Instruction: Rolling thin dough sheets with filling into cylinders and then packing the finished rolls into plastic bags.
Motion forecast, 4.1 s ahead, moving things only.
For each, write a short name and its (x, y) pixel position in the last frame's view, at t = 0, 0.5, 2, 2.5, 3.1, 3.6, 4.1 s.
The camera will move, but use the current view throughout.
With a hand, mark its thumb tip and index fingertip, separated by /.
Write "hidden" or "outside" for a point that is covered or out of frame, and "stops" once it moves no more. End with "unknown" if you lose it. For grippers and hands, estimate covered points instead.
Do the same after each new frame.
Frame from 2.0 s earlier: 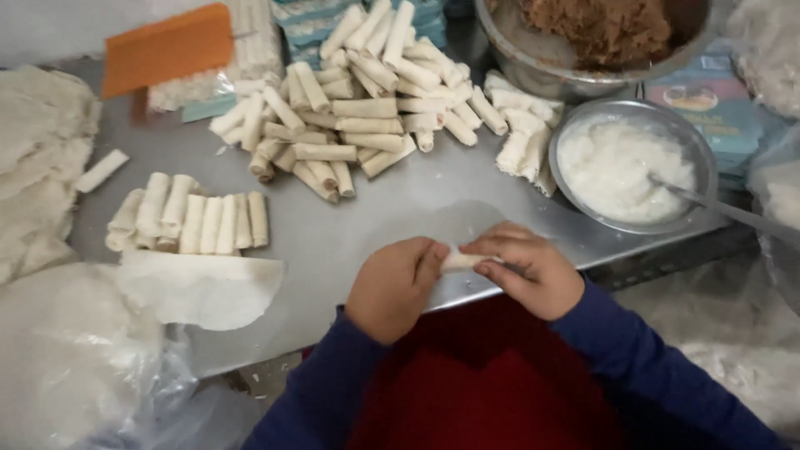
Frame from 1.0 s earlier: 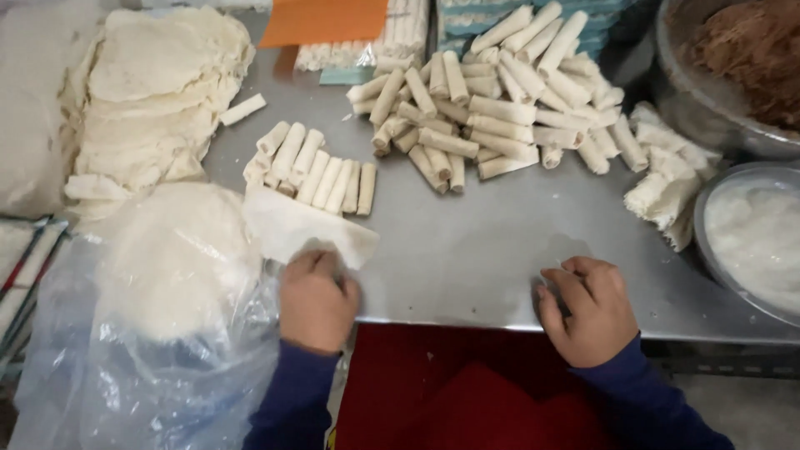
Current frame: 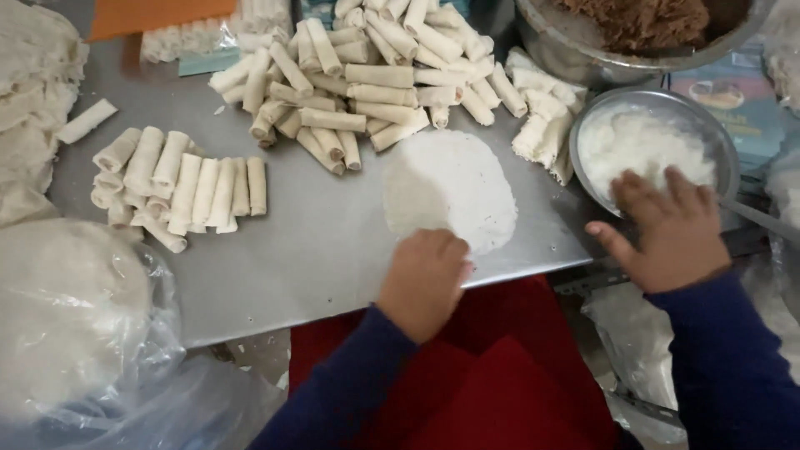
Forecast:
thin dough wrapper: (450, 193) (435, 242) stops
metal fork: hidden hidden hidden outside outside (501, 261) (510, 265)
scoop of brown filling: hidden hidden hidden hidden (633, 28) (443, 265) (446, 265)
left hand: (467, 266)/(459, 261) (435, 318)/(427, 302) (436, 317)/(436, 303) unknown
right hand: (596, 230)/(620, 180) (500, 242)/(509, 181) (687, 64)/(679, 64) outside/(719, 6) outside (542, 264)/(504, 260) (570, 263)/(534, 261)

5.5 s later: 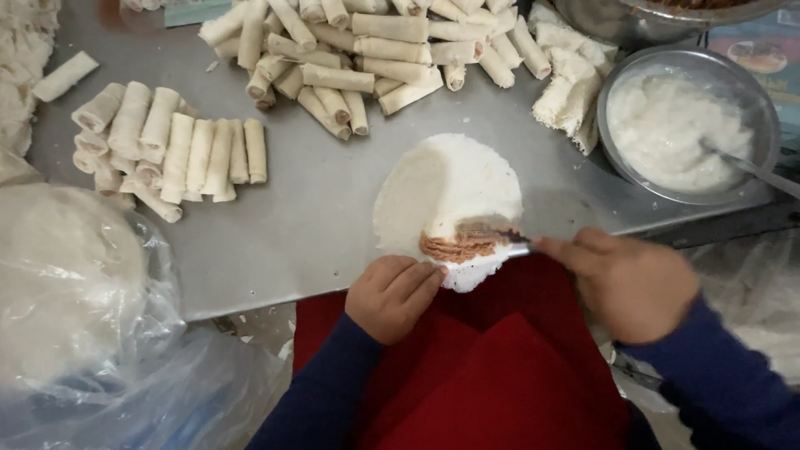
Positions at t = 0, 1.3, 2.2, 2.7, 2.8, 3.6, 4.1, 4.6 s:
thin dough wrapper: (448, 209) (452, 189) (452, 198) (452, 189) (454, 190) (452, 188) (451, 173) (453, 180)
metal fork: (525, 240) outside stops
left hand: (441, 275)/(438, 273) (413, 238)/(414, 223) (447, 241)/(440, 221) (444, 220)/(434, 210) (442, 217)/(438, 206) (433, 187)/(435, 180) (428, 170)/(433, 162) (436, 188)/(438, 172)
right hand: (582, 261)/(538, 244) (498, 234)/(490, 222) (472, 241)/(467, 225) (472, 227)/(468, 216) (474, 218)/(471, 210) (470, 181)/(472, 175) (470, 166)/(470, 160) (463, 185)/(465, 171)

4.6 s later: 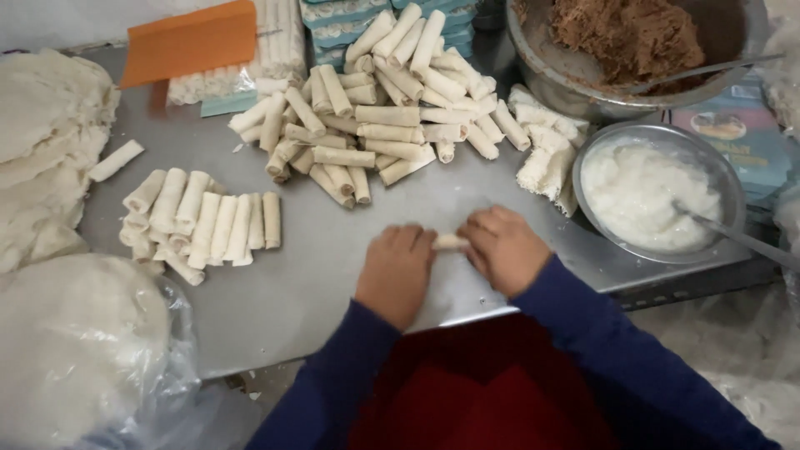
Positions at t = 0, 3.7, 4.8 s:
single spring roll: (116, 160) (168, 188) hidden
bunch of loose spring rolls: (188, 220) (188, 220) (208, 216)
left hand: (433, 249)/(435, 234) (154, 172)/(145, 152) (231, 217)/(228, 229)
right hand: (458, 246)/(459, 233) (506, 286)/(499, 236) (215, 191)/(290, 196)

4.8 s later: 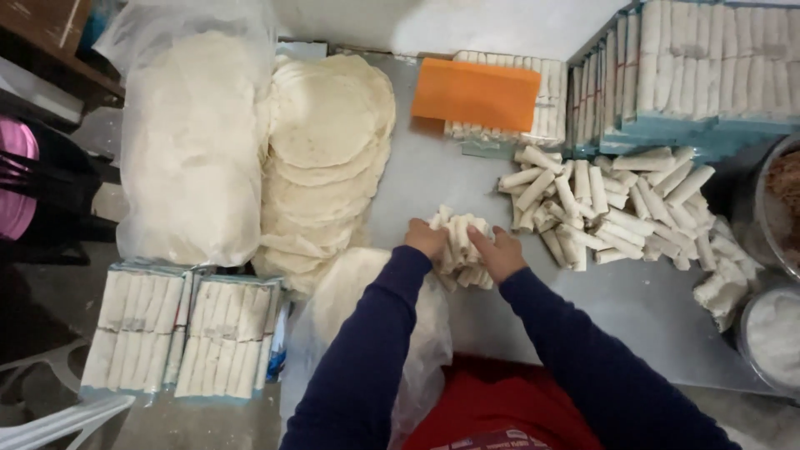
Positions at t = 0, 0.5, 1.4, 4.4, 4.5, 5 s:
bunch of loose spring rolls: (460, 244) (459, 239) (475, 204) outside outside outside
left hand: (442, 227)/(426, 227) (465, 225)/(437, 237) (470, 227)/(433, 198) outside outside outside
right hand: (470, 227)/(495, 229) (448, 249)/(482, 222) (483, 236)/(500, 163) outside outside outside

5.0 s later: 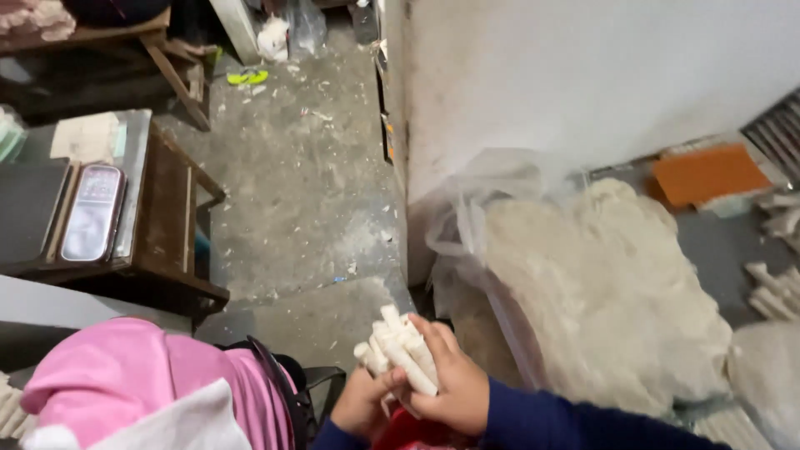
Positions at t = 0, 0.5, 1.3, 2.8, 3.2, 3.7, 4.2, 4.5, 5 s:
bunch of loose spring rolls: (398, 351) (336, 178) (267, 80) (23, 143) stops
plastic bag packed with rolls: hidden hidden outside outside outside outside outside (9, 166) (26, 203)
left hand: (405, 371)/(410, 341) (359, 204)/(361, 198) (286, 97)/(296, 98) (42, 150)/(54, 186) (29, 152)/(33, 186) outside outside/(9, 163) (11, 172)/(24, 205) (34, 235)/(22, 256)
right hand: (401, 391)/(412, 315) (350, 224)/(360, 161) (294, 122)/(308, 91) (55, 159)/(47, 153) (55, 140)/(59, 141) outside/(21, 122) (12, 103)/(31, 106) (26, 146)/(39, 150) (62, 157)/(51, 149)

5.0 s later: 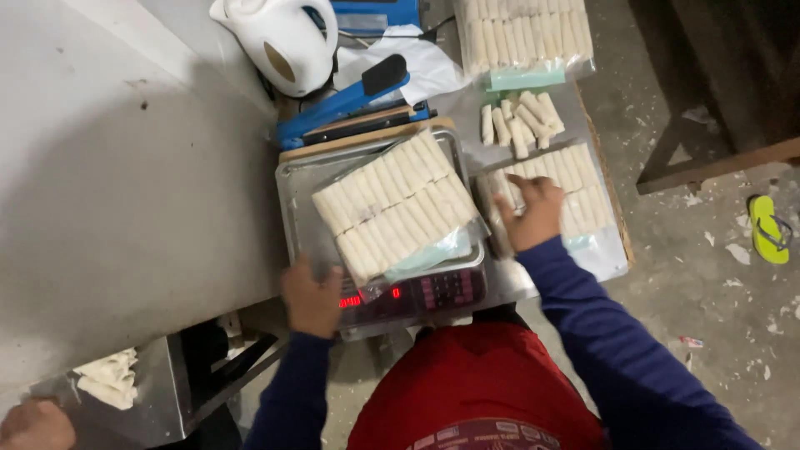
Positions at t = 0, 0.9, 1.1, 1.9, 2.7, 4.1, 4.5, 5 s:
plastic bag packed with rolls: (398, 207) (404, 204) (401, 207) (382, 211) stops
small row of four spring rolls: hidden hidden hidden (400, 187) (400, 187) (397, 191) (398, 188) (426, 189)
left hand: (335, 268)/(309, 253) (399, 211)/(389, 169) (392, 209)/(377, 171) (390, 229)/(365, 192) (395, 237)/(363, 201) (392, 237)/(361, 200) (391, 237)/(359, 201) (400, 258)/(384, 217)
right hand: (495, 201)/(508, 181) (451, 265)/(449, 265) (447, 235)/(452, 224) (443, 185)/(445, 179) (421, 203)/(426, 181) (415, 209)/(425, 169) (409, 203)/(414, 161) (440, 201)/(444, 167)

